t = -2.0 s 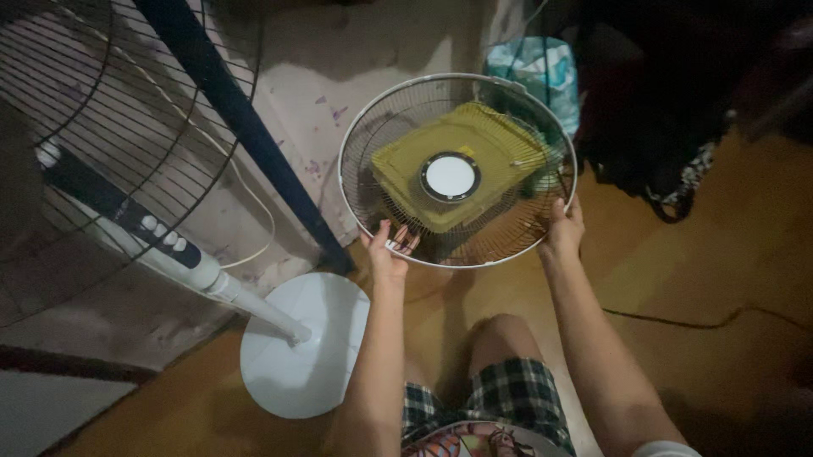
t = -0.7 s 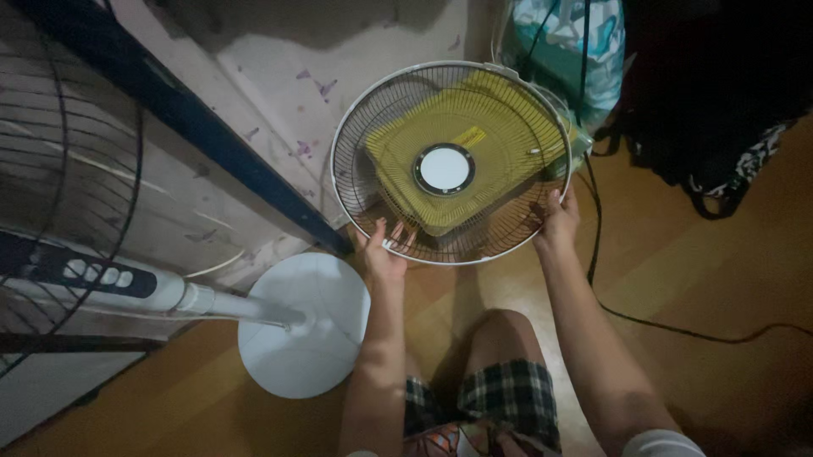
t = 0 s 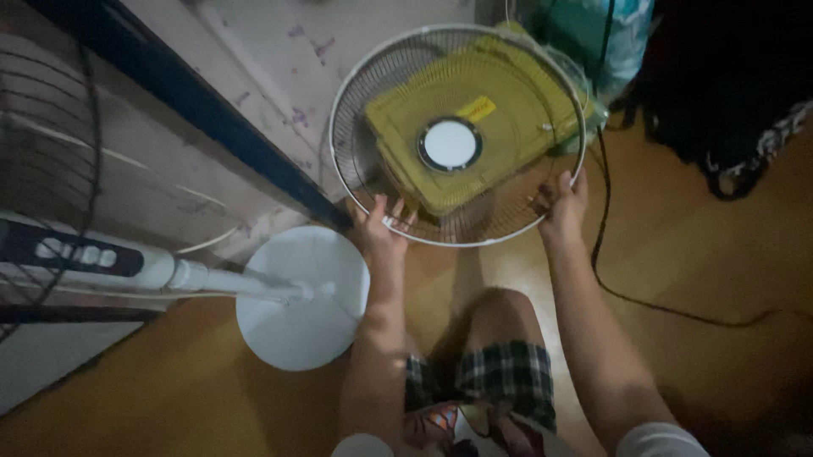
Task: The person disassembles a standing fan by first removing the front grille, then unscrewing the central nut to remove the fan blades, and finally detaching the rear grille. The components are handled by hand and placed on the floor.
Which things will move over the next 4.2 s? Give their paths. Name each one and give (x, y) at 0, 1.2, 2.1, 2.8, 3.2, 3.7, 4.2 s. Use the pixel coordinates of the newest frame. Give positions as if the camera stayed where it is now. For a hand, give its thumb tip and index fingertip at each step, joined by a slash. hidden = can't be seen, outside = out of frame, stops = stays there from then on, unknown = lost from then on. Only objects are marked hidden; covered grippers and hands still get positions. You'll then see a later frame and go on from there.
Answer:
white-rimmed front fan grille: (453, 140) (457, 160) (174, 382) stops
right hand: (565, 174)/(577, 165) (545, 183)/(588, 171) unknown

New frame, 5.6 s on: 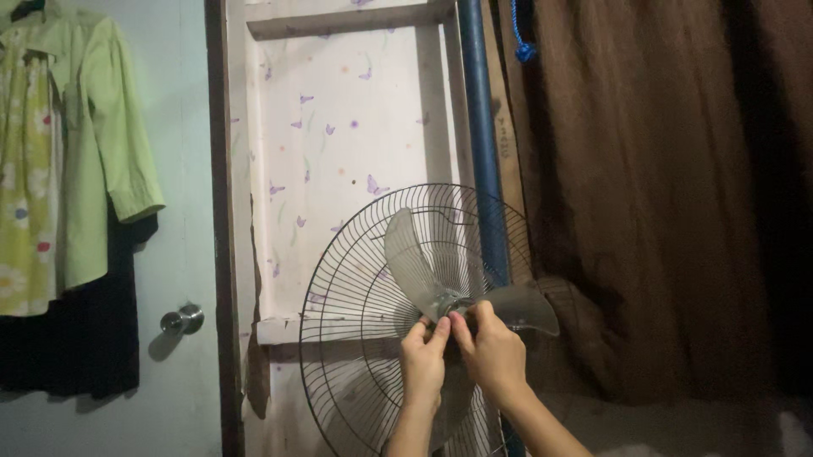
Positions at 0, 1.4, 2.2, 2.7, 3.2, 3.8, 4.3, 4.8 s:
right hand: (454, 316)/(473, 318) (462, 329)/(478, 325) (478, 347)/(471, 317) (466, 355)/(473, 325) (456, 330)/(483, 326) (476, 348)/(469, 318) (467, 339)/(473, 311) (470, 341)/(481, 323)

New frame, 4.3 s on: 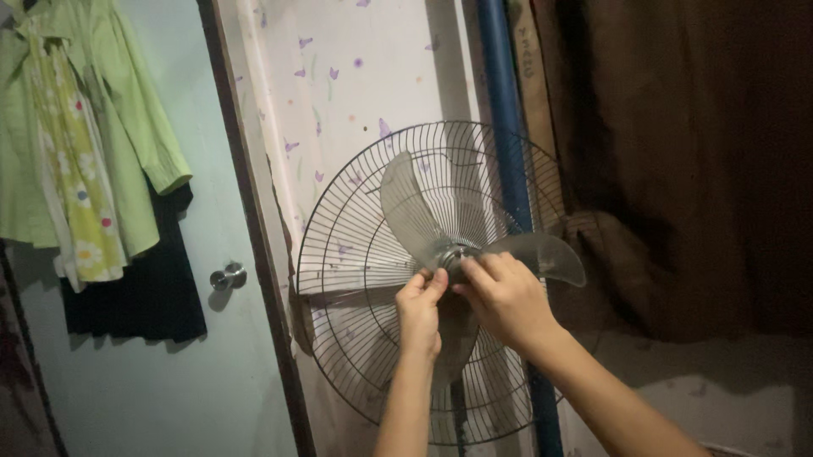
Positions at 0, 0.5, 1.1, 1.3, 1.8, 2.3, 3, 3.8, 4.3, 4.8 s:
dark round blade cap nut: (465, 272) (467, 272) (467, 272) (465, 274) (466, 270) (466, 273) (467, 272) (469, 274) (547, 307) (518, 314)
left hand: (441, 268)/(447, 263) (441, 268)/(447, 266) (442, 268)/(447, 264) (442, 269)/(447, 264) (441, 269)/(447, 261) (442, 269)/(448, 264) (444, 269)/(449, 261) (445, 270)/(450, 265) (445, 271)/(449, 264) (470, 281)/(449, 264)
right hand: (460, 285)/(464, 256) (468, 285)/(481, 265) (474, 298)/(458, 269) (463, 298)/(471, 252) (470, 299)/(467, 263) (463, 292)/(461, 261) (464, 293)/(457, 262) (464, 289)/(464, 263) (560, 297)/(546, 295) (535, 308)/(517, 299)

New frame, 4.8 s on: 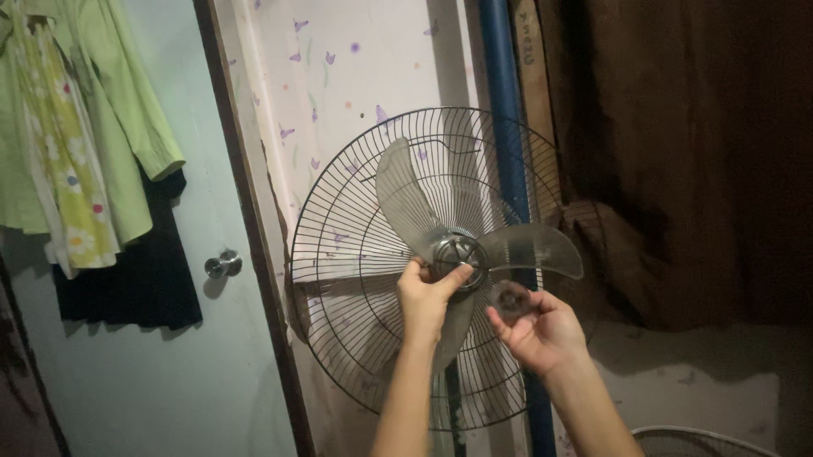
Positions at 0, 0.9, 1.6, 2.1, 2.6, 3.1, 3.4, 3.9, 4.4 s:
translucent three-blade fan propeller: (456, 259) (459, 263) (460, 252) (477, 246) (661, 295) outside outside outside outside
dark round blade cap nut: (512, 300) (497, 304) (506, 292) (522, 296) (713, 369) outside outside outside outside
left hand: (464, 266)/(444, 250) (467, 264)/(444, 242) (471, 254)/(447, 237) (487, 253)/(461, 232) (661, 309)/(643, 293) outside outside outside outside
right hand: (529, 294)/(512, 285) (490, 271)/(493, 289) (495, 260)/(496, 277) (514, 255)/(516, 281) (710, 325)/(691, 345) outside outside outside outside

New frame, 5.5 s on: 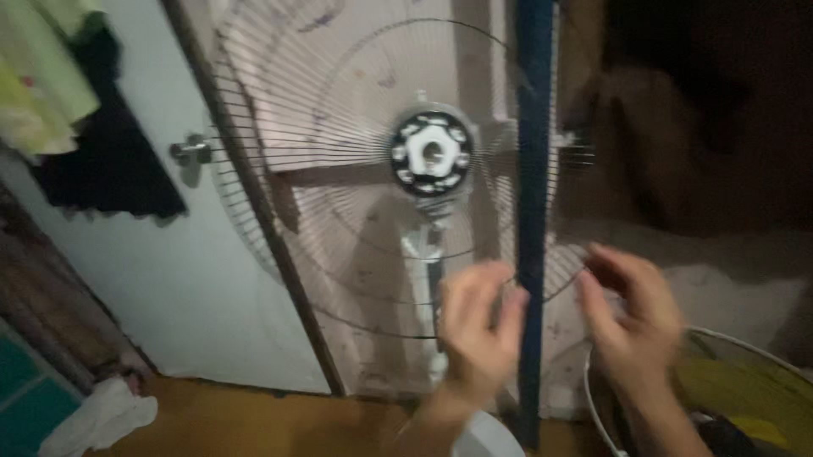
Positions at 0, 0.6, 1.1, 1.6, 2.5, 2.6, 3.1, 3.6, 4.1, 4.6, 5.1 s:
white grille lock nut: (431, 152) (426, 151) (427, 157) (428, 165) (419, 165) (423, 164) (414, 168) (416, 168) (424, 164) (417, 166) (414, 163)
left hand: (518, 293)/(503, 269) (381, 183)/(343, 140) (370, 181)/(341, 133) (356, 214)/(305, 163) (252, 247)/(231, 196) (253, 246)/(232, 195) (246, 242)/(225, 199) (243, 241)/(223, 196) (249, 245)/(228, 199) stops
right hand: (585, 280)/(596, 252) (397, 174)/(454, 123) (400, 167)/(448, 127) (403, 174)/(444, 133) (412, 188)/(417, 136) (432, 200)/(410, 145) (395, 189)/(458, 110) (404, 201)/(441, 105) (404, 195)/(460, 111) (401, 188)/(455, 109) (399, 187)/(457, 107)

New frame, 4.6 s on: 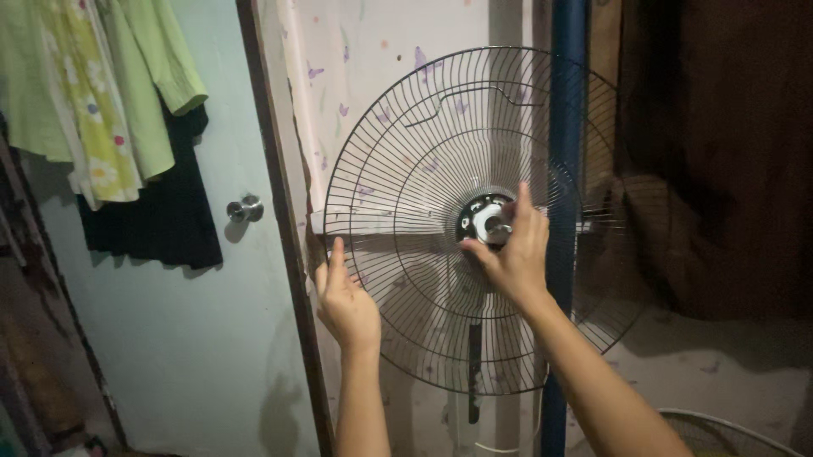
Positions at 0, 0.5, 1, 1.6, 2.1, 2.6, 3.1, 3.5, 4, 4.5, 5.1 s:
left hand: (344, 280)/(337, 240) (344, 283)/(336, 240) (340, 277)/(334, 240) (336, 277)/(332, 242) (338, 271)/(333, 244) (337, 274)/(331, 248) (337, 278)/(328, 253) (337, 282)/(330, 256) (337, 285)/(329, 260) (341, 288)/(331, 262) (343, 292)/(333, 266)
right hand: (470, 244)/(526, 185) (470, 242)/(526, 184) (469, 244)/(522, 182) (471, 245)/(513, 182) (491, 253)/(504, 181) (473, 242)/(520, 179) (491, 249)/(485, 176) (465, 239)/(519, 179) (464, 247)/(503, 183) (478, 241)/(516, 172) (473, 239)/(519, 177)

